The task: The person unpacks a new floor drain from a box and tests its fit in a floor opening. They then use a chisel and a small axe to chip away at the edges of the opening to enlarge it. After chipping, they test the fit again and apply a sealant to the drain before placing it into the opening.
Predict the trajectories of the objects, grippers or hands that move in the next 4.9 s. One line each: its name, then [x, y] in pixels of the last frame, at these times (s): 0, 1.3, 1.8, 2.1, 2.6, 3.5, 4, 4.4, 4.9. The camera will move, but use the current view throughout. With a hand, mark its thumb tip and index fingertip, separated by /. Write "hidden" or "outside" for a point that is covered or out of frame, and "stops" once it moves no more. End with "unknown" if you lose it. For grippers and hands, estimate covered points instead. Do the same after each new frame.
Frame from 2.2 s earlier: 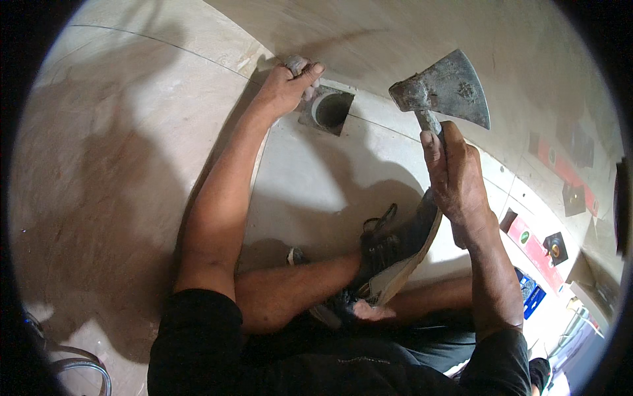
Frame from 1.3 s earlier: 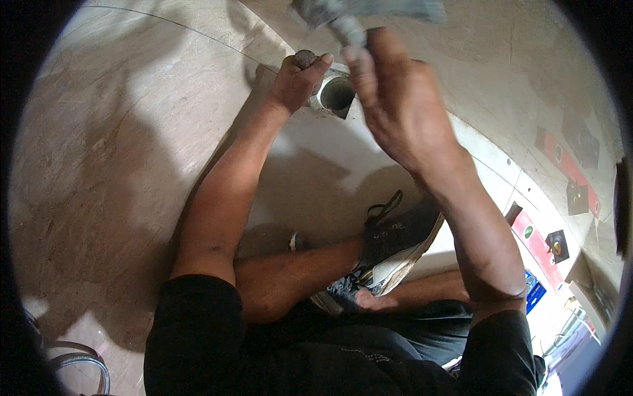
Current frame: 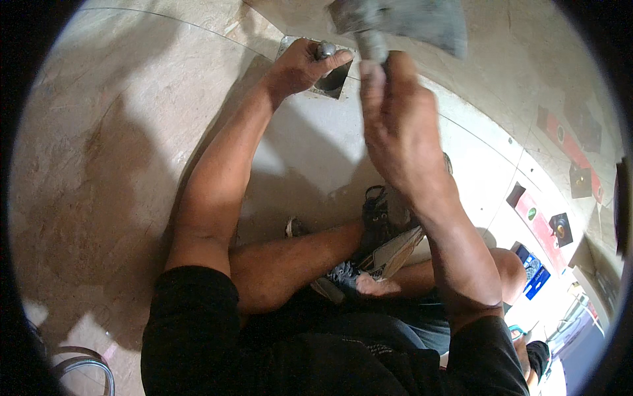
small axe with wooden handle: [375, 49] [350, 25] [370, 40] [366, 58] [353, 60] [459, 117] [458, 109] [450, 98] [409, 59]
steel chisel: [321, 53] [301, 48] [304, 47] [317, 50] [313, 48] [308, 49] [315, 63] [317, 71] [320, 74]
left hand: [345, 57]/[332, 68] [326, 37]/[311, 54] [329, 41]/[315, 58] [342, 50]/[338, 59] [336, 49]/[323, 54] [286, 21]/[300, 26] [285, 42]/[299, 44] [285, 51]/[304, 52] [295, 51]/[310, 53]
right hand: [356, 78]/[373, 83] [346, 42]/[364, 48] [366, 69]/[383, 76] [363, 81]/[380, 92] [360, 78]/[373, 85] [459, 121]/[457, 133] [454, 120]/[460, 120] [447, 111]/[452, 111] [408, 72]/[414, 69]

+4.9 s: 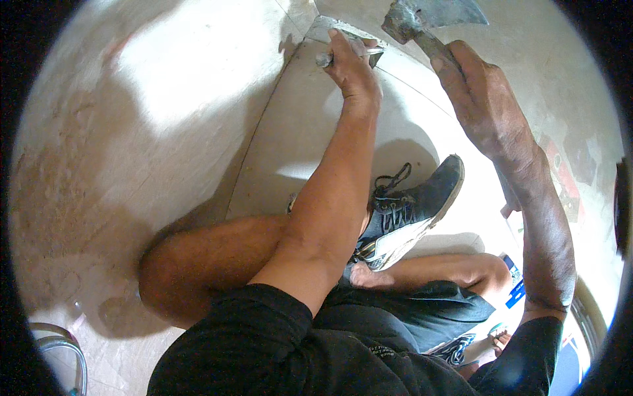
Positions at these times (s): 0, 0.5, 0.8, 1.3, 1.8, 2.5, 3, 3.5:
small axe with wooden handle: [440, 54] [432, 51] [393, 27] [360, 35] [454, 37] [398, 28] [397, 33] [543, 285]
steel chisel: [345, 56] [343, 54] [352, 47] [345, 43] [341, 25] hidden hidden [304, 74]
left hand: [327, 30]/[340, 36] [335, 27]/[351, 39] [366, 30]/[365, 37] [375, 28]/[374, 26] [355, 5]/[356, 18] [371, 21]/[373, 19] [370, 13]/[369, 10] [324, 55]/[309, 57]
right hand: [439, 64]/[442, 64] [428, 68]/[428, 57] [399, 50]/[403, 42] [386, 54]/[400, 42] [449, 47]/[450, 45] [400, 42]/[410, 35] [412, 56]/[419, 51] [541, 274]/[549, 269]

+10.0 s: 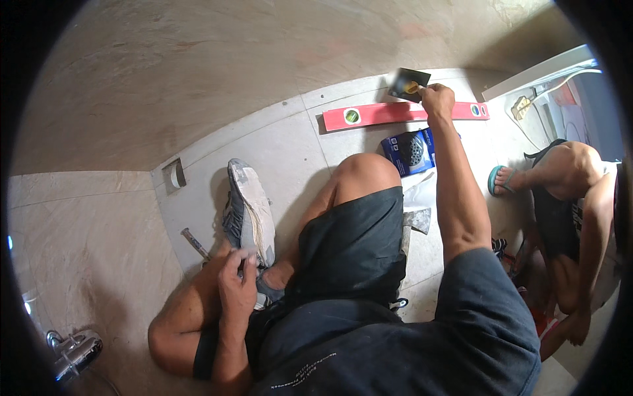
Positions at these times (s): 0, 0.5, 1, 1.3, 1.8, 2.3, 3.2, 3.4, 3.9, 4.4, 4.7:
square black floor drain with brass center: [409, 85] [276, 158] [221, 180] [200, 169] [177, 178] [179, 177] stops
left hand: [251, 258]/[255, 250] [263, 166]/[256, 151] [209, 195]/[208, 179] [188, 186]/[187, 182] [166, 189]/[164, 187] [170, 186]/[168, 184] [176, 192]/[170, 182] [176, 192]/[169, 182] [182, 184]/[178, 178] [188, 180]/[186, 177] [179, 181]/[169, 173]
right hand: [419, 88]/[425, 96] [299, 156]/[306, 160] [233, 172]/[237, 169] [211, 163]/[213, 145] [187, 185]/[188, 170] [191, 185]/[192, 174] [193, 180]/[190, 171] [192, 180]/[189, 172] [191, 162]/[191, 155] [212, 132]/[214, 132] [209, 133]/[212, 133]

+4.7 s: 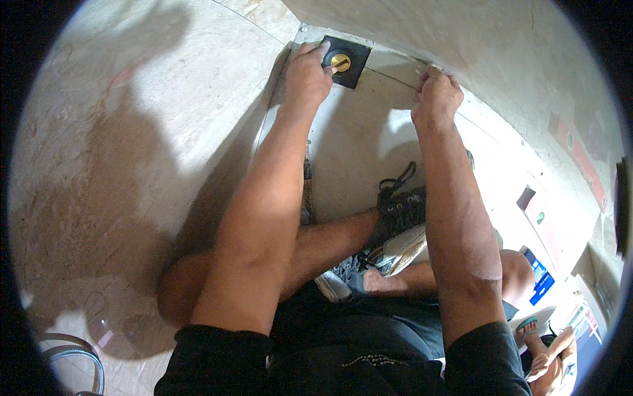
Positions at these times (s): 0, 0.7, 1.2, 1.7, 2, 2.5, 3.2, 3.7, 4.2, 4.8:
square black floor drain with brass center: [341, 62] [339, 64] [343, 63] [339, 63] [340, 63] [342, 63] [342, 63] [340, 51] [399, 109] [384, 170]
left hand: [331, 65]/[325, 46] [327, 77]/[323, 67] [337, 78]/[330, 70] [319, 66]/[319, 61] [329, 67]/[327, 63] [335, 70]/[333, 64] [336, 62]/[333, 58] [332, 54]/[332, 47] [396, 111]/[377, 89] [387, 162]/[400, 160]
right hand: [430, 65]/[433, 69] [426, 64]/[426, 66] [423, 63]/[420, 64] [419, 63]/[416, 64] [418, 66]/[416, 66] [413, 65]/[412, 63] [406, 63]/[405, 63] [363, 55]/[367, 60] [417, 140]/[406, 145] [483, 354]/[492, 355]

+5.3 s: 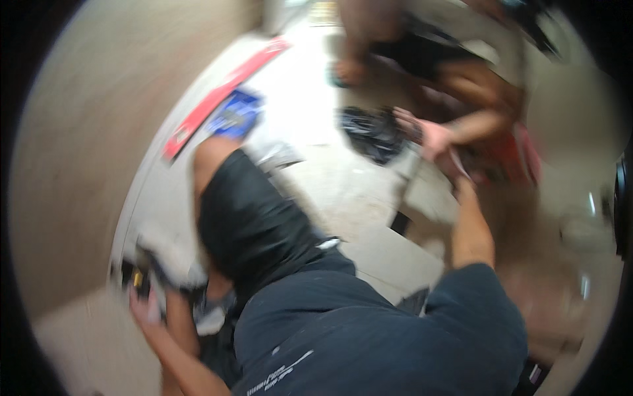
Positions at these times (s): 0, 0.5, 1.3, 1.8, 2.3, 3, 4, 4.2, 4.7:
square black floor drain with brass center: [137, 280] [115, 286] [100, 277] [107, 254] [119, 258] [131, 262] [126, 270] [140, 245] [151, 260]
pink bucket of mortar: [448, 121] [448, 121] [463, 171] [458, 160] [365, 141] [361, 162] stops
trowel with wooden handle: hidden hidden [462, 201] [474, 185] [397, 156] [388, 176] [364, 163] [383, 173] [442, 211]
left hand: [139, 275]/[139, 265] [118, 287]/[122, 279] [93, 277]/[99, 267] [102, 259]/[110, 247] [113, 262]/[119, 251] [125, 264]/[132, 255] [121, 273]/[128, 263] [129, 255]/[135, 248] [131, 264]/[142, 254]
right hand: [461, 174]/[461, 175] [464, 178]/[473, 176] [453, 196]/[456, 202] [456, 181]/[453, 176] [390, 174]/[390, 173] [409, 187]/[411, 179] [384, 170]/[391, 172] [396, 169]/[399, 163] [182, 235]/[183, 223]

